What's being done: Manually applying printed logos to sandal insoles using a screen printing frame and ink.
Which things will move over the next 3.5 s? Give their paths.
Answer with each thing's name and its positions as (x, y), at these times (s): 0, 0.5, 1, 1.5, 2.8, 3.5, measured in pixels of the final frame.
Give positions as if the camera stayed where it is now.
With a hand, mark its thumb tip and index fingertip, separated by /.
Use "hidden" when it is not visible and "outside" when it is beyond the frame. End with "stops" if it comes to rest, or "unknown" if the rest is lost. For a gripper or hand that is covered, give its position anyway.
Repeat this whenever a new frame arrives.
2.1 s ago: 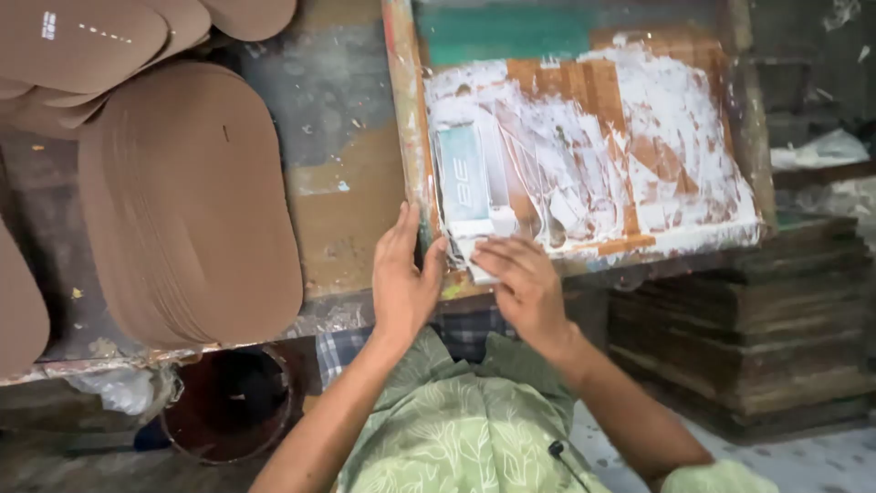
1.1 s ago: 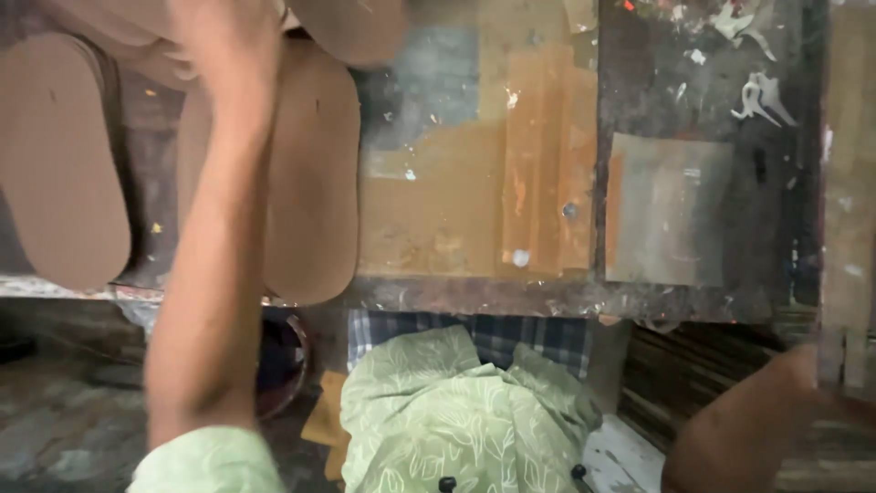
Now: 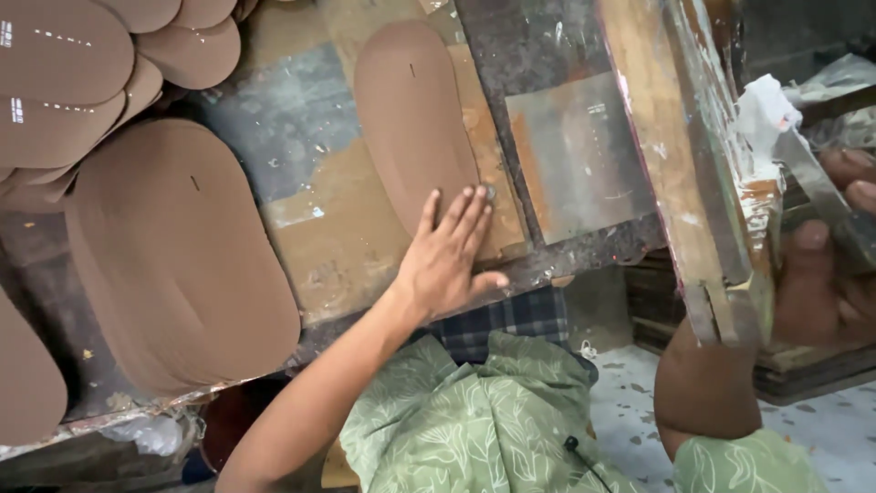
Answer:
wooden screen printing frame: (691, 157) (680, 143) (694, 141) (693, 143) (711, 150) (542, 123)
small ink squeegee: (808, 171) (804, 181) (811, 177) (823, 181) (851, 185) (485, 255)
brown sandal insole: (418, 130) (420, 138) (433, 182) (420, 122) hidden hidden
left hand: (505, 274)/(482, 201) (497, 254)/(483, 188) (485, 263)/(482, 220) (465, 217)/(476, 180) (694, 407)/(686, 308) (417, 241)/(379, 210)
right hand: (818, 217)/(853, 189) (809, 206)/(851, 178) (815, 199)/(856, 171) (824, 200)/(870, 173) (844, 209)/outside (497, 263)/(470, 248)

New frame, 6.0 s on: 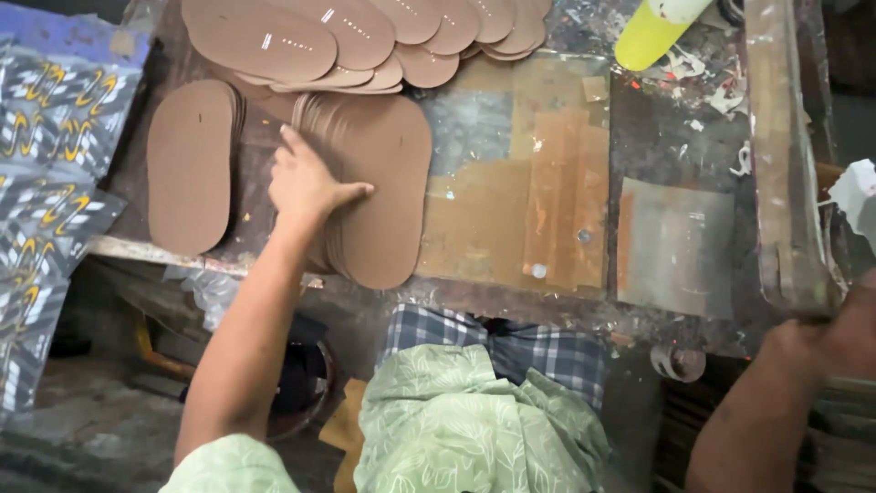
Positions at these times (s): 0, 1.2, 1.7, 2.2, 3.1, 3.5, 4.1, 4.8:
wooden screen printing frame: (791, 151) hidden hidden (809, 220) (785, 232) (672, 212) (673, 215) (747, 208)
small ink squeegee: (860, 205) hidden hidden outside (873, 257) (605, 279) (575, 257) (818, 259)
stack of blank brown insoles: (367, 189) (366, 199) (406, 160) (432, 150) stops
brown sandal insole: hidden hidden hidden (492, 206) (571, 194) hidden hidden (556, 209)
left hand: (369, 192)/(275, 126) (373, 185)/(338, 142) (396, 152)/(358, 120) (524, 286)/(523, 248) (599, 313)/(599, 261) (547, 229)/(533, 219) (537, 263)/(520, 228) (540, 186)/(528, 188)

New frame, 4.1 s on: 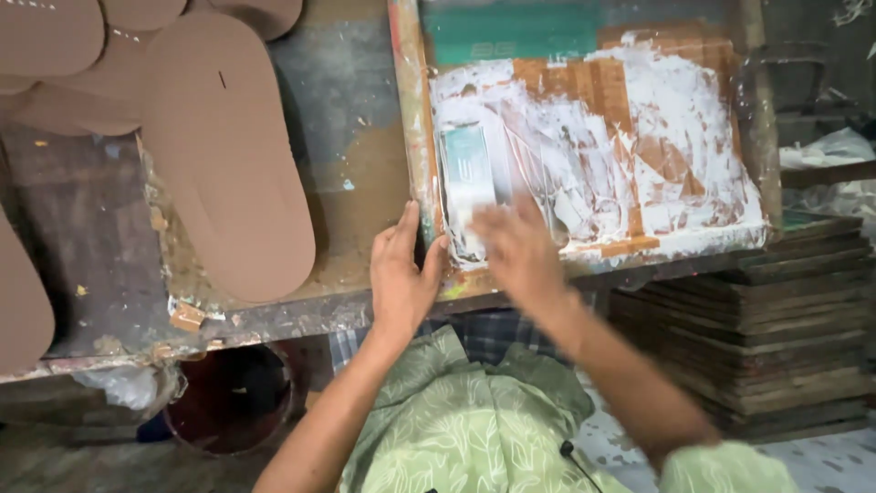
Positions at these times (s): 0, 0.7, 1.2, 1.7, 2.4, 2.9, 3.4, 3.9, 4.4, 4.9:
wooden screen printing frame: (589, 137) (685, 145) (708, 153) (728, 160) (733, 187) (575, 138) (578, 134) (654, 151) (688, 149) (722, 148)
small ink squeegee: (486, 222) (780, 212) (806, 197) (829, 183) (837, 205) (503, 239) (481, 258) (718, 236) (766, 203) (816, 168)
brown sandal insole: hidden (450, 133) (308, 102) (50, 45) (50, 45) (50, 45) (50, 45) (50, 45) (50, 45) hidden
brown sandal insole: hidden hidden hidden (324, 163) (466, 133) (460, 134) (454, 135) (448, 135) (378, 35) (96, 46)
left hand: (445, 245)/(410, 205) (417, 129)/(404, 133) unknown
right hand: (491, 246)/(468, 227) (792, 253)/(817, 235) unknown

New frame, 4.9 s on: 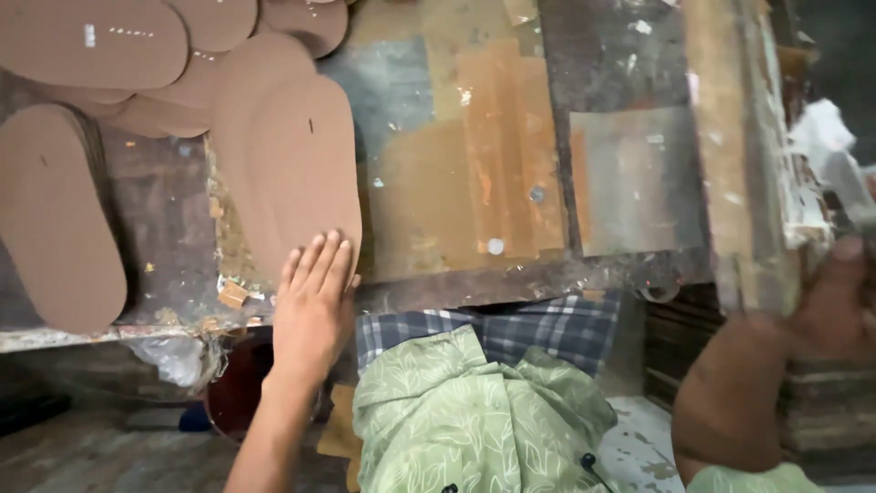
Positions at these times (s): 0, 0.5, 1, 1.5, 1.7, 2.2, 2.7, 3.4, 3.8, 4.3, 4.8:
wooden screen printing frame: (746, 151) (748, 171) (744, 168) (743, 172) (748, 167) (757, 168) (626, 142) (614, 139) (613, 136) (714, 153) (728, 160)
small ink squeegee: (842, 171) (864, 212) (849, 218) (852, 208) (862, 211) (868, 210) (593, 221) (504, 157) (542, 244) (807, 217) (830, 216)
brown sandal insole: (307, 178) (486, 95) (495, 156) (494, 122) (496, 127) (497, 134) hidden hidden hidden (498, 137) (242, 1)
left hand: (362, 276)/(343, 232) (555, 208)/(533, 149) (552, 270)/(536, 205) (552, 255)/(542, 186) (553, 256)/(544, 189) (543, 282)/(543, 208) (477, 220)/(466, 191) (465, 235)/(445, 207) (472, 234)/(459, 200) (463, 130)/(449, 123) (340, 205)/(260, 144)
right hand: (857, 230)/(874, 186) (871, 247)/outside (850, 235)/outside (862, 235)/outside (869, 232)/outside outside (600, 239)/(594, 208) (519, 191)/(502, 170) (553, 266)/(533, 237) (813, 266)/(841, 236) unknown

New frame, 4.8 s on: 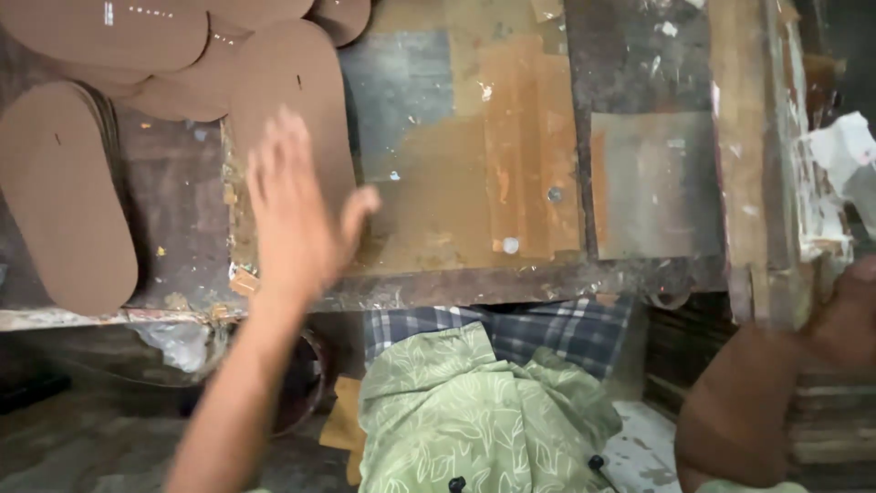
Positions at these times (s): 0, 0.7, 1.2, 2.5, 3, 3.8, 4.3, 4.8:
wooden screen printing frame: (769, 176) (788, 188) (737, 154) (692, 143) (798, 147) (804, 156) (816, 183) (653, 148)
small ink squeegee: (870, 240) outside (771, 232) (684, 248) outside outside outside (583, 259)
brown sandal insole: hidden (527, 95) (517, 123) (517, 123) (497, 108) outside stops
brown sandal insole: hidden hidden hidden hidden hidden (474, 144) (541, 124) hidden
left hand: (367, 189)/(295, 120) (595, 208)/(570, 146) (577, 254)/(567, 177) (528, 203)/(529, 158) (433, 88)/(428, 81) (521, 249)/(509, 199) (588, 275)/(576, 204) (507, 217)/(483, 186)

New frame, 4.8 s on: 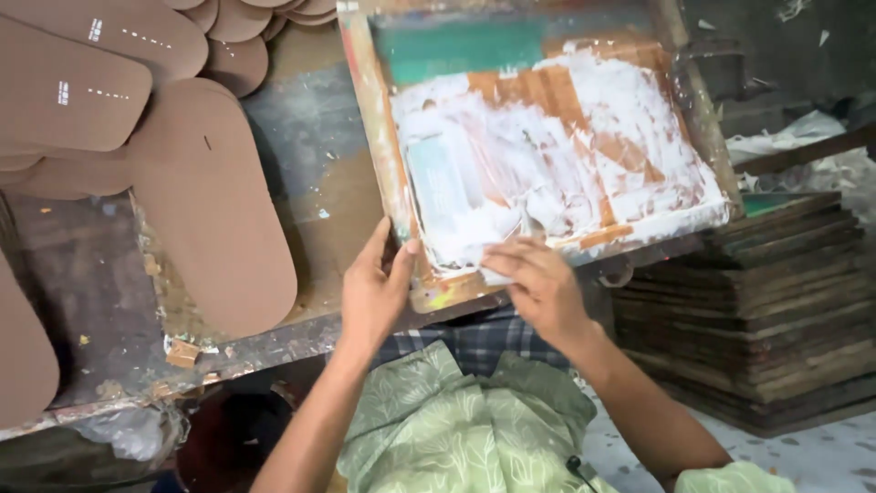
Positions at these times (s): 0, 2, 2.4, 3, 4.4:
wooden screen printing frame: (537, 144) hidden (691, 121) (683, 147) (592, 113)
small ink squeegee: (500, 263) hidden (781, 126) (796, 174) (601, 203)
brown sandal insole: hidden (35, 139) (36, 113) stops
brown sandal insole: hidden hidden (257, 194) (433, 129) (434, 108)
left hand: (416, 240)/(392, 211) outside (324, 290)/(316, 240) (518, 244)/(489, 177) (469, 243)/(458, 171)

